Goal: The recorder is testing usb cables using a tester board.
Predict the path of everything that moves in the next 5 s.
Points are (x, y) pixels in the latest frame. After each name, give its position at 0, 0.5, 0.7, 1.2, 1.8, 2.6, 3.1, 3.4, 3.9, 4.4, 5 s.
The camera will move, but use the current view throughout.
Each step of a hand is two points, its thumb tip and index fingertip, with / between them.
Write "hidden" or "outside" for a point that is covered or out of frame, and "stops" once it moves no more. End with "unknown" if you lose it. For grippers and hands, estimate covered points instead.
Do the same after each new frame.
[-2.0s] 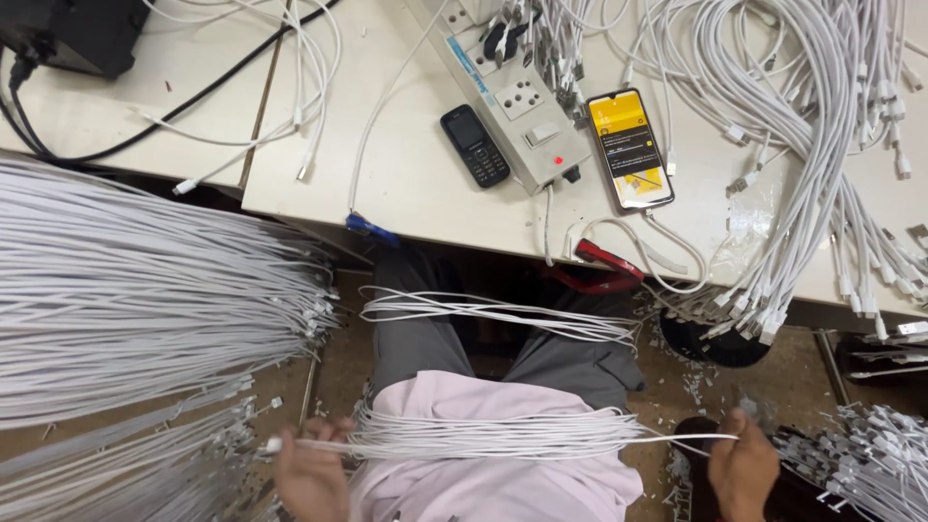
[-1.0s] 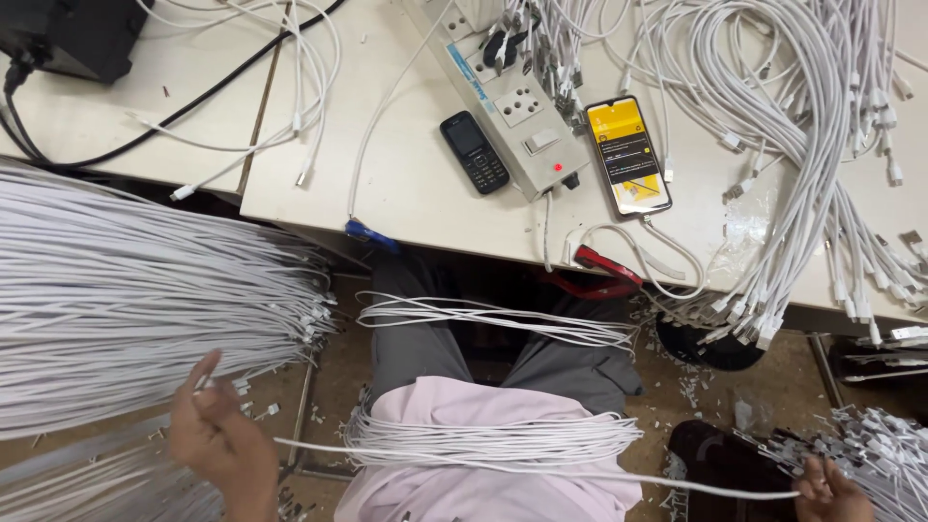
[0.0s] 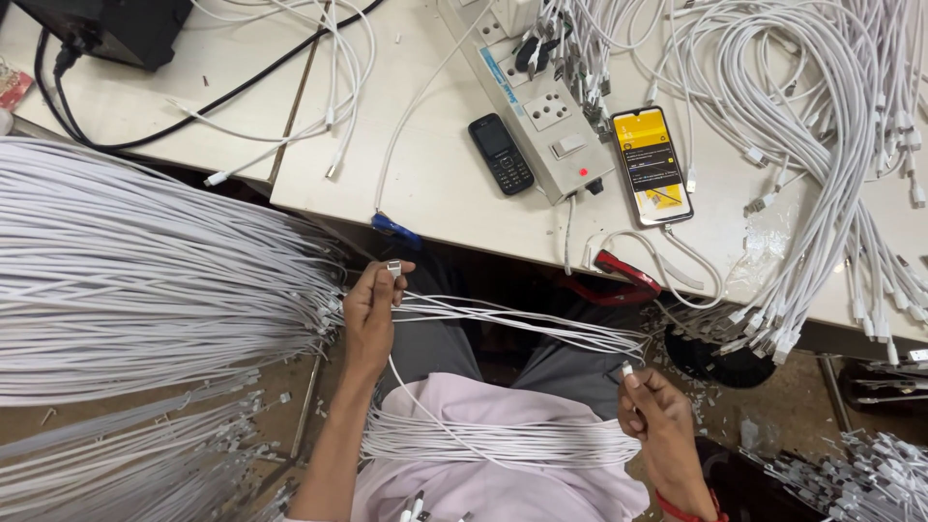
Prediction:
white USB cable: (500, 463) (497, 462) (499, 461) (503, 468) (509, 468) (514, 465) (531, 482) (516, 468) stops
left hand: (385, 269)/(410, 269) (375, 243)/(396, 258) (372, 240)/(392, 256) (372, 230)/(393, 246) (370, 230)/(390, 245) (374, 232)/(393, 246) (369, 256)/(394, 266) (424, 328)/(391, 290) (434, 320)/(407, 295) (429, 327)/(406, 298) (421, 322)/(397, 298)
right hand: (632, 376)/(628, 391) (614, 367)/(610, 379) (610, 366)/(608, 378) (605, 343)/(600, 354) (597, 288)/(591, 295) (601, 284)/(594, 284) (615, 279)/(584, 289) (640, 334)/(607, 332) (591, 356)/(615, 331) (602, 350)/(617, 332) (638, 346)/(630, 337)

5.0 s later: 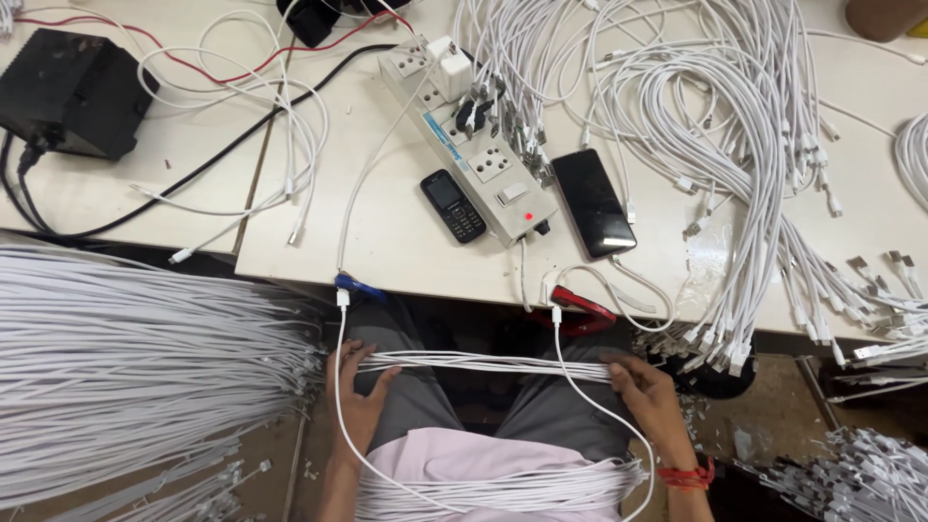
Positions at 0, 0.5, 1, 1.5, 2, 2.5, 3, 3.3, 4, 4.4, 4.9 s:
white USB cable: (486, 515) (461, 517) (470, 511) (475, 510) (467, 494) (477, 332) hidden hidden hidden hidden hidden
white USB cable: hidden hidden hidden hidden hidden hidden hidden hidden (482, 436) (533, 467) (518, 482)
left hand: (396, 368)/(371, 347) (338, 339)/(360, 333) (342, 304)/(358, 321) (359, 330)/(370, 349) (85, 442)/(126, 436) (170, 492)/(194, 469) (316, 422)/(330, 412) (330, 403)/(339, 392) (378, 428)/(415, 413) (292, 431)/(316, 444) (201, 415)/(239, 417)
right hand: (610, 368)/(603, 360) (560, 339)/(541, 349) (559, 328)/(544, 344) (555, 343)/(543, 362) (841, 373)/(810, 381) (782, 393)/(764, 389) (661, 405)/(658, 407) (515, 472)/(513, 461) (540, 457)/(546, 438) (756, 435)/(749, 450) (799, 477)/(779, 499)

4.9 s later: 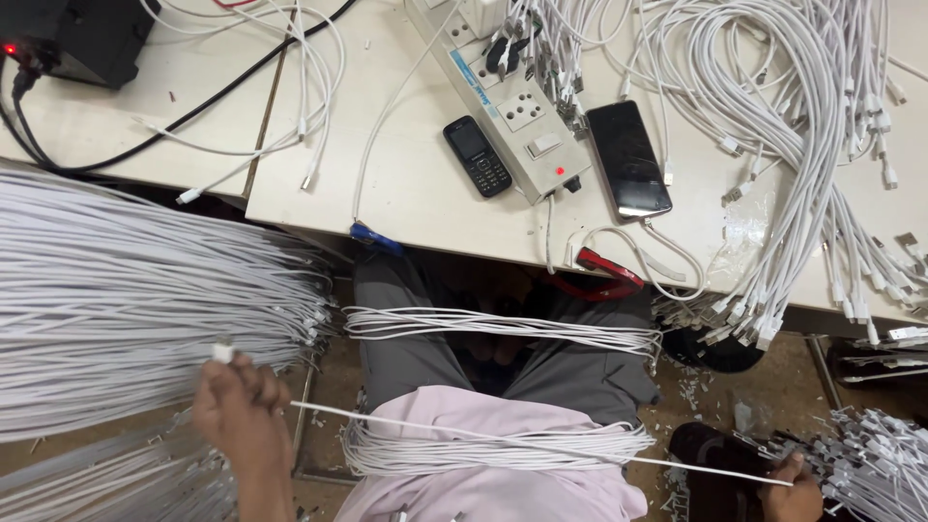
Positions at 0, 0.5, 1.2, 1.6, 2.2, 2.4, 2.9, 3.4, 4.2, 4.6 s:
white USB cable: (522, 444) (545, 422) (518, 439) (524, 440) (529, 441) (528, 441) (531, 443) (526, 445) (522, 462) (523, 465)
left hand: (207, 364)/(245, 367) (275, 337)/(290, 336) (340, 294)/(346, 291) (345, 261)/(351, 261) (347, 259)/(351, 259) (349, 260)/(353, 260) (348, 259)/(352, 257) (359, 252)/(362, 253) (353, 256)/(364, 263) (352, 255)/(368, 264)
right hand: (797, 452)/(773, 471) (830, 442)/(838, 439) (717, 384)/(684, 397) (596, 358)/(574, 379) (590, 354)/(570, 375) (588, 354)/(567, 376) (586, 352)/(566, 373) (587, 336)/(568, 356) (579, 281)/(560, 299) (581, 276)/(561, 296)

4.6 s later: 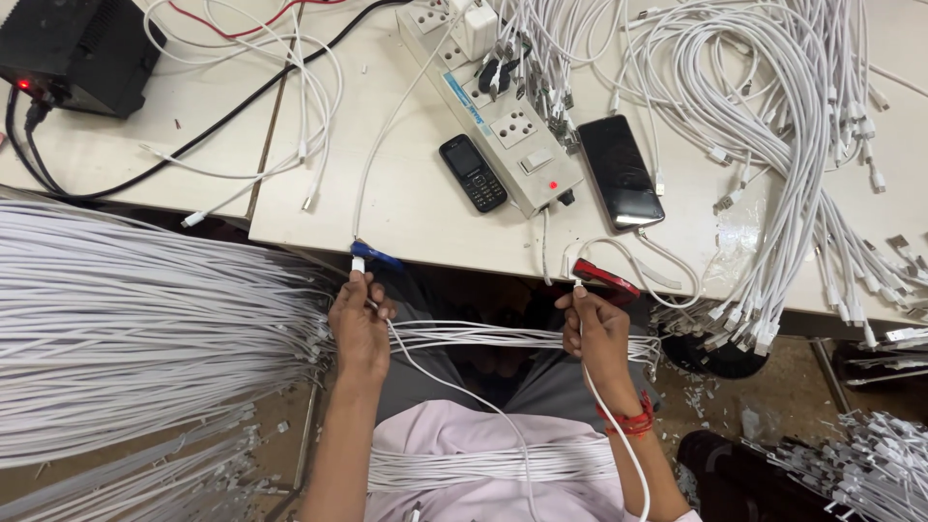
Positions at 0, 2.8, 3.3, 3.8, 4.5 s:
white USB cable: (528, 479) (534, 446) (534, 446) (534, 446) (544, 460)
left hand: (354, 271)/(370, 280) (395, 364)/(378, 341) (396, 364)/(380, 342) (393, 359)/(378, 338) (357, 316)/(369, 295)

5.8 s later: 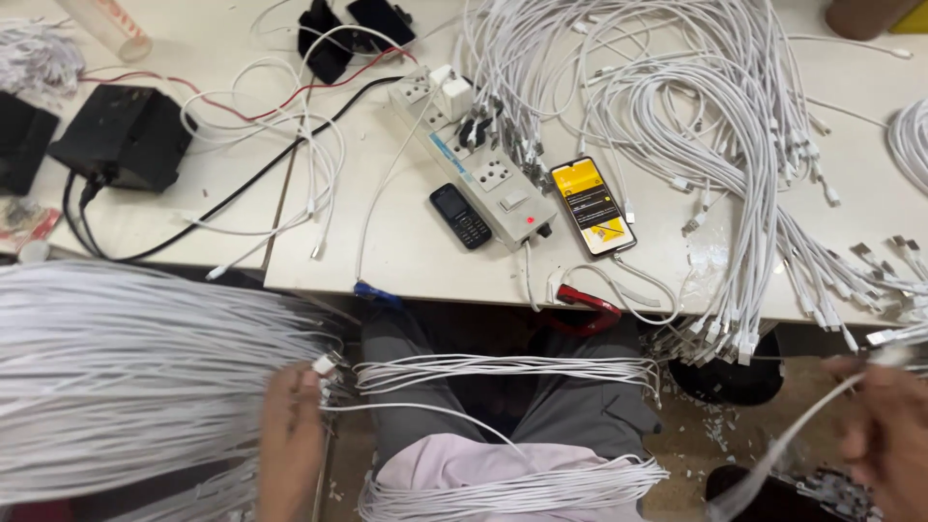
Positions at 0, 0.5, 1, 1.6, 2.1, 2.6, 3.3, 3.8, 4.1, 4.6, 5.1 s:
white USB cable: hidden hidden hidden hidden hidden (492, 445) (558, 494) (574, 484) (562, 460) (539, 439) (527, 442)
left hand: (308, 375)/(323, 374) outside unknown

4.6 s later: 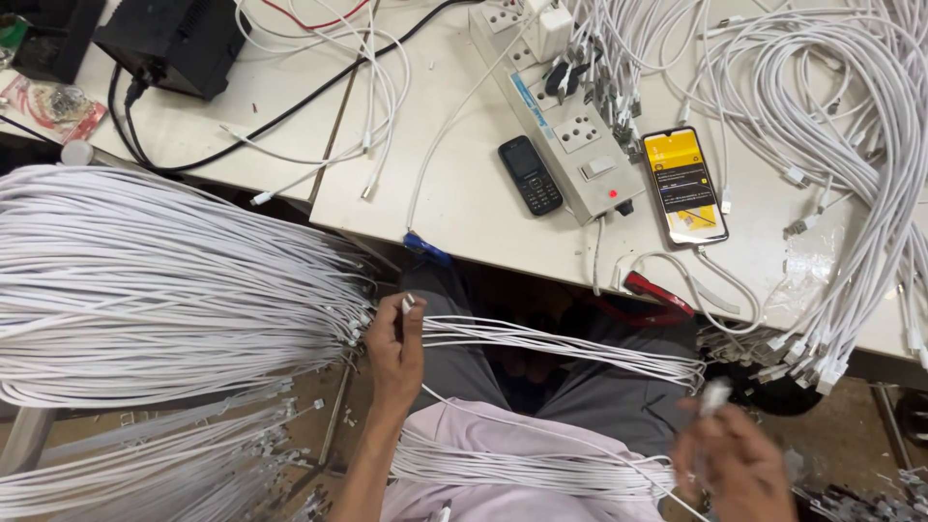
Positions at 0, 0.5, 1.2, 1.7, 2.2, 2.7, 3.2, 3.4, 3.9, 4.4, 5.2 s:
white USB cable: (580, 444) (563, 440) (566, 438) (589, 446) (588, 445) (589, 444) (585, 441) (589, 447) (596, 458) (596, 458) (574, 452)
left hand: (415, 303)/(420, 304) (406, 262)/(426, 293) (412, 247)/(426, 279) (415, 249)/(432, 273) (410, 247)/(430, 274) (411, 247)/(432, 274) (402, 275)/(443, 284) (419, 318)/(436, 299) (459, 347)/(442, 314) (454, 345)/(442, 318) (407, 265)/(422, 282)
right hand: (713, 429)/(686, 407) (620, 395)/(595, 389) (621, 372)/(599, 379) (634, 322)/(612, 328) (631, 318)/(616, 323) (628, 311)/(610, 317) (629, 306)/(612, 312) (636, 319)/(618, 327) (653, 388)/(662, 351) (638, 379)/(651, 362) (618, 318)/(600, 339)

